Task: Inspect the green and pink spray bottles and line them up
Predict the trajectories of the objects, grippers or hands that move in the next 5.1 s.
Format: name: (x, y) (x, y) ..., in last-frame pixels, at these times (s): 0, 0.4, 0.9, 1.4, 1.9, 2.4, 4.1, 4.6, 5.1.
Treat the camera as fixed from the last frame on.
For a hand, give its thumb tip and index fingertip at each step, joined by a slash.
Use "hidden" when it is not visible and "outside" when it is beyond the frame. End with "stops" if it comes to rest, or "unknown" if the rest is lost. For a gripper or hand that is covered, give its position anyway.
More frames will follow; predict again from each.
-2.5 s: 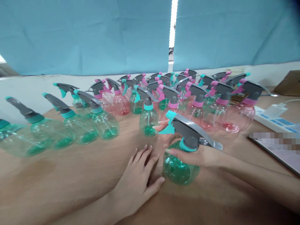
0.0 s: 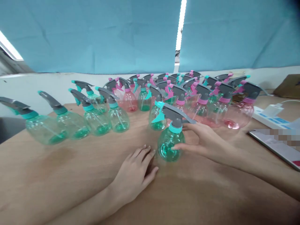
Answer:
green spray bottle with grey and teal trigger: (172, 137) (139, 121) (138, 114) (137, 113) stops
green spray bottle with grey and teal trigger: (158, 112) (158, 112) (158, 112) (158, 112) (158, 112) (158, 112) (206, 146) hidden hidden
left hand: (156, 168)/(155, 153) (134, 167)/(138, 158) (133, 169)/(139, 160) (133, 169)/(139, 160) (132, 167)/(138, 160) (131, 166)/(138, 160) (201, 171)/(195, 140) (190, 164)/(186, 139) (180, 158)/(178, 142)
right hand: (174, 147)/(173, 130) (137, 126)/(141, 109) (135, 118)/(136, 104) (137, 116)/(135, 99) (161, 115)/(161, 112) (153, 114)/(162, 106) (201, 131)/(197, 122) unknown

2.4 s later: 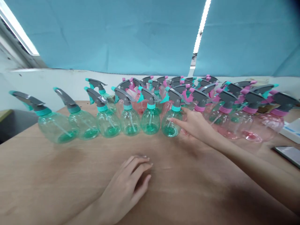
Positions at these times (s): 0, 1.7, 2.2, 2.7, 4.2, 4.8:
green spray bottle with grey and teal trigger: (173, 117) (237, 161) hidden hidden (239, 152) (238, 151)
left hand: (146, 175)/(154, 168) (229, 189)/(220, 152) (212, 178)/(206, 149) (199, 170)/(195, 150) stops
right hand: (170, 118)/(178, 109) (244, 146)/(235, 134) unknown

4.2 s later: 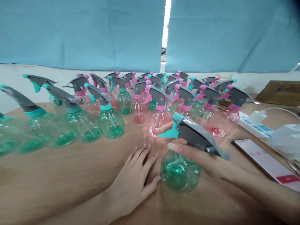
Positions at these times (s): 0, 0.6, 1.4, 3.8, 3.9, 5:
right hand: (168, 147)/(167, 150) (169, 148)/(172, 160) (175, 149)/(172, 152) (177, 151)/(179, 157) (177, 151)/(179, 157) (175, 148)/(162, 137)

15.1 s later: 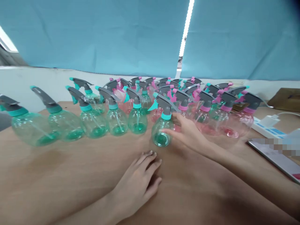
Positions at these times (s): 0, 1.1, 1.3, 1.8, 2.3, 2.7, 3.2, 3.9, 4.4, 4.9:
green spray bottle with grey and teal trigger: (164, 126) (158, 116) stops
pink spray bottle with grey and pink trigger: (181, 114) (181, 114) (181, 114) (181, 114) (181, 114) (181, 114) (180, 115) (204, 146) (226, 168) (232, 152)
left hand: (158, 178)/(162, 162) (153, 159)/(156, 151) (140, 136)/(138, 132) (144, 115)/(128, 106) (142, 119)/(127, 110) (137, 126)/(126, 119) (161, 165)/(162, 161) (209, 169)/(197, 133) (232, 203)/(214, 150) (187, 183)/(184, 152)
right hand: (163, 130)/(167, 116) (158, 119)/(161, 106) (158, 119)/(161, 106) (157, 118)/(160, 105) (158, 118)/(161, 104) (172, 121)/(170, 115) (177, 117)/(185, 107) (206, 152)/(215, 146) (235, 165)/(219, 148) (219, 132)/(225, 137)

